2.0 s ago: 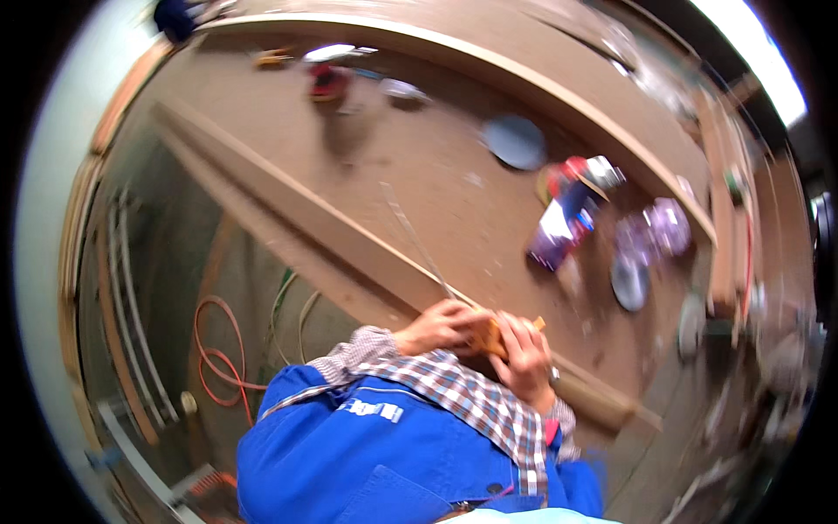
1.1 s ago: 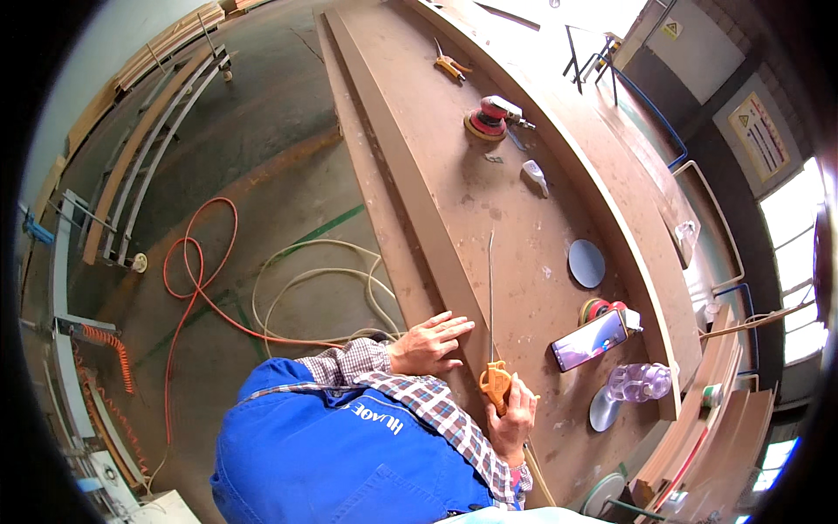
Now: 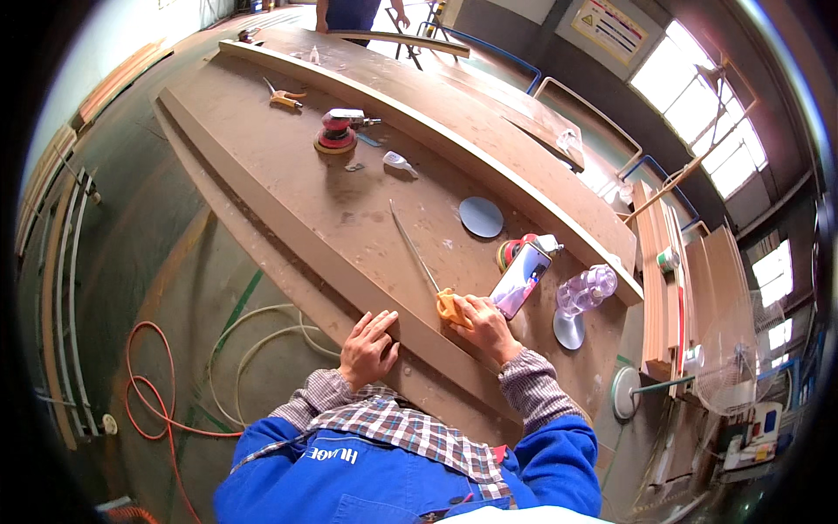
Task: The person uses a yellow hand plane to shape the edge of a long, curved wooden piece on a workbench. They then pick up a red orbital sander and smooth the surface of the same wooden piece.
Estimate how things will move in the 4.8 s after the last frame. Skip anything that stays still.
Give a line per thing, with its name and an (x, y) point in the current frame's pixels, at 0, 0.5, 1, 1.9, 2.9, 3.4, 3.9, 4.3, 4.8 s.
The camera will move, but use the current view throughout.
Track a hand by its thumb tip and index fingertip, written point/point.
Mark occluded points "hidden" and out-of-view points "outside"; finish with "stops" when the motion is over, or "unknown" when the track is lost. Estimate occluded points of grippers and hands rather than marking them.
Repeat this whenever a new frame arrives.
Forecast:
yellow air blow gun with long nozzle: (448, 307) (429, 298) (447, 314) (495, 313) stops
long wooden strip: (327, 269) (327, 269) (327, 269) (386, 278) (395, 262) (396, 254) (421, 275) stops
pale air hose with metal coupler: hidden (573, 410) (576, 419) (546, 373) stops
left hand: (394, 348)/(386, 346) (397, 348)/(390, 345) (401, 349)/(393, 340) (322, 261)/(326, 224) (393, 312)/(406, 286) (399, 314)/(407, 285) (371, 333)/(364, 302) (349, 320)/(340, 294) (346, 320)/(336, 298)
right hand: (455, 329)/(455, 299) (430, 317)/(436, 289) (453, 332)/(463, 306) (457, 378)/(478, 349) (577, 225)/(582, 208) (576, 201)/(573, 190) (588, 222)/(588, 211) (580, 222)/(582, 212) (598, 208)/(613, 178)

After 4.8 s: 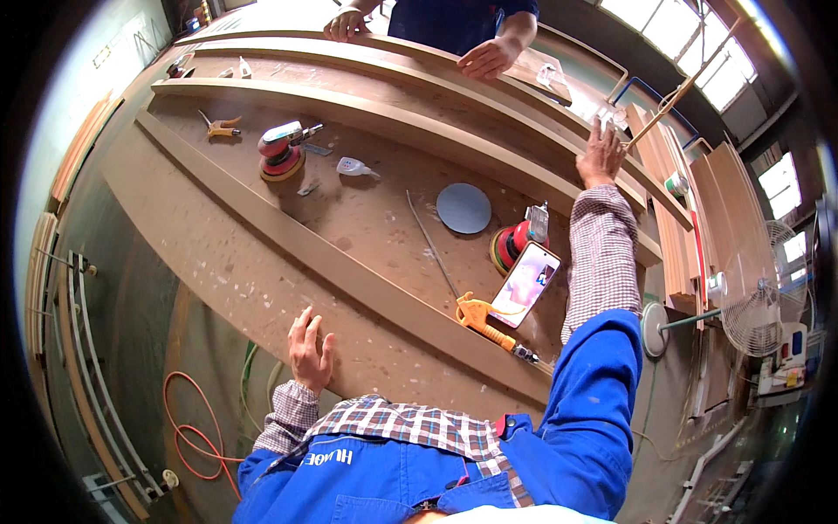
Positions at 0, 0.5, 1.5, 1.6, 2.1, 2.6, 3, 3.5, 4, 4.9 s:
long wooden strip: (465, 68) (454, 57) (606, 304) (456, 421) (403, 253) (415, 292) (393, 330) (384, 346) (368, 355) (348, 373)
left hand: (330, 337)/(317, 318) (332, 337)/(319, 319) (321, 284)/(314, 255) (308, 240)/(320, 217) (356, 144)/(360, 152) (355, 219)/(359, 218) (327, 285)/(331, 281) (337, 321)/(338, 319) (344, 355)/(352, 341) (223, 271)/(226, 273)
right hand: (585, 156)/(596, 118) (616, 150)/(625, 137) (667, 199)/(669, 171) (666, 230)/(666, 199) (564, 352)/(562, 319) (530, 412)/(556, 380) (527, 422)/(544, 398) (531, 424)/(544, 402) (533, 442)/(542, 418) (468, 446)/(489, 428)

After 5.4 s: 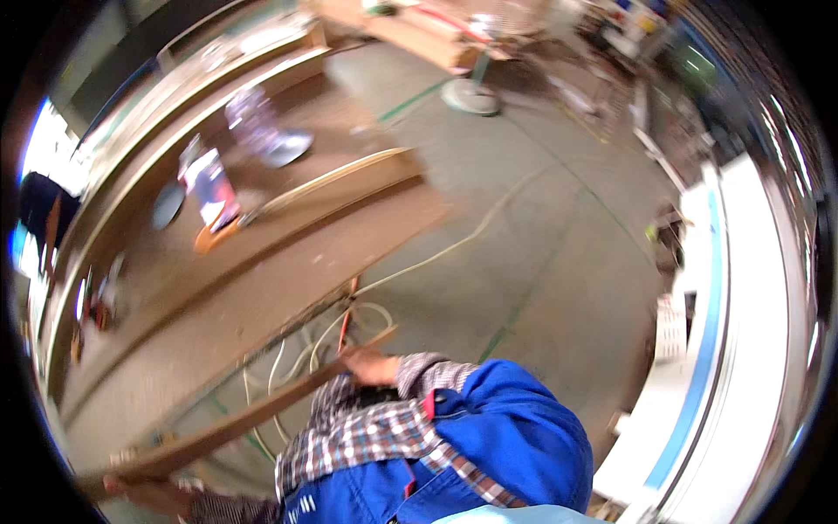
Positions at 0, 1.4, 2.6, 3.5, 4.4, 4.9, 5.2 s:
long wooden strip: (216, 435) (295, 380) (261, 367) (302, 358) (292, 338) (300, 323) (320, 277)
left hand: (108, 463)/(112, 448) (259, 434)/(229, 433) (314, 394)/(282, 367) (278, 379)/(252, 371) (237, 393)/(208, 381) (256, 362)/(220, 350) (270, 319)/(247, 309)
right hand: (355, 377)/(341, 357) (487, 202)/(465, 206) (418, 263)/(403, 262) (339, 346)/(335, 337) (461, 265)/(450, 230) (405, 258)/(406, 254) (394, 250)/(399, 223)

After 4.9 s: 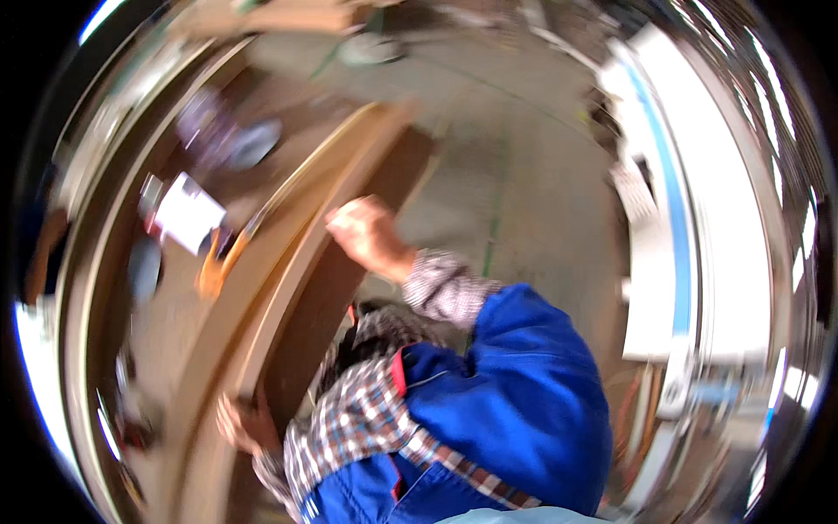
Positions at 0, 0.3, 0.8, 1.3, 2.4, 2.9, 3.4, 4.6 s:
long wooden strip: (272, 327) (282, 282) (273, 309) (263, 353) (257, 354) (272, 348) (252, 358) (239, 384)
left hand: (255, 385)/(222, 391) (250, 340)/(228, 342) (266, 339)/(238, 340) (258, 400)/(235, 409) (259, 402)/(236, 416) (260, 404)/(237, 417) (261, 403)/(239, 416) (264, 399)/(241, 411)
right hand: (335, 225)/(334, 222) (324, 224)/(319, 199) (296, 311)/(266, 296) (427, 173)/(413, 144) (394, 178)/(372, 151) (421, 155)/(406, 133) (377, 174)/(386, 168) (319, 264)/(329, 254)

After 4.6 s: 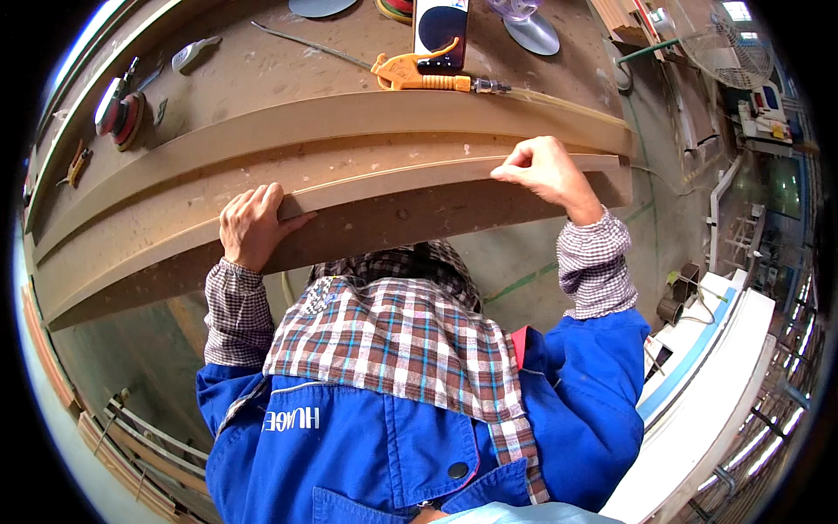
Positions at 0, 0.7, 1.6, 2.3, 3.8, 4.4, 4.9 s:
yellow air blow gun with long nozzle: (399, 72) (399, 72) (470, 211) (508, 240) (294, 310) (298, 298) (316, 288)
long wooden strip: (334, 193) (323, 197) (196, 248) stops
pale air hose with metal coupler: (526, 96) (526, 96) (594, 243) (569, 250) (414, 277) (417, 277) (430, 276)
left hand: (306, 213)/(273, 203) (312, 212)/(278, 202) (441, 252)/(468, 198) (502, 279)/(527, 230) (317, 327)/(311, 310) (320, 318)/(308, 303) (333, 316)/(314, 293)
right hand: (493, 174)/(505, 175) (467, 159)/(480, 151) (593, 259)/(591, 222) (576, 258)/(571, 248) (399, 285)/(386, 270) (404, 280)/(387, 274) (419, 269)/(405, 281)

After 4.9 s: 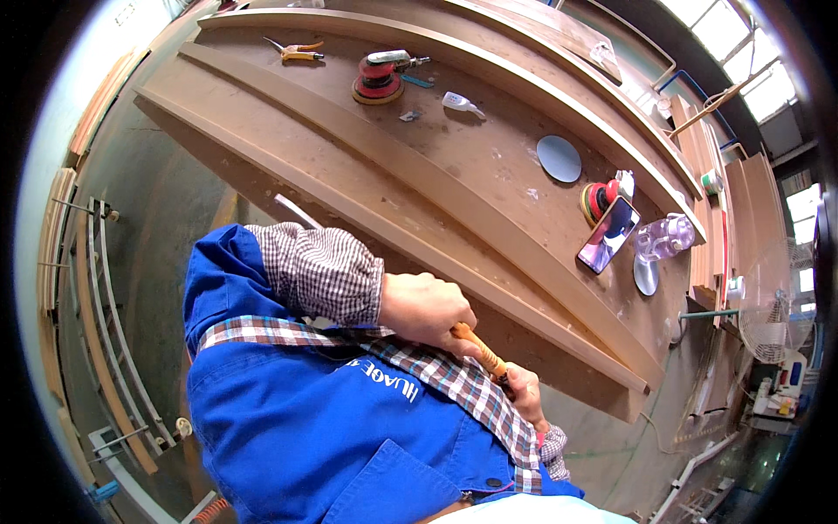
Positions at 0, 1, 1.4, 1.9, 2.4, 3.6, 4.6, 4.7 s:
yellow air blow gun with long nozzle: (465, 335) (500, 168) stops
red orbital sander: (380, 77) (380, 77) (380, 82) (386, 81) (448, 285) (458, 321) stops
pale air hose with metal coupler: (508, 381) (500, 373) (499, 379) (512, 374) (523, 358) (500, 367) (507, 360) (511, 361)
left hand: (471, 358)/(449, 337) (495, 154)/(500, 140) (390, 85)/(378, 57) (377, 76)/(377, 49) (420, 286)/(438, 241) (447, 345)/(467, 299) (456, 349)/(467, 287) (456, 351)/(469, 294)
right hand: (507, 372)/(484, 375) (485, 380)/(500, 358) (488, 385)/(507, 360) (502, 377)/(526, 351) (520, 369)/(536, 344) (494, 378)/(498, 354) (501, 369)/(511, 351) (506, 369)/(515, 353)

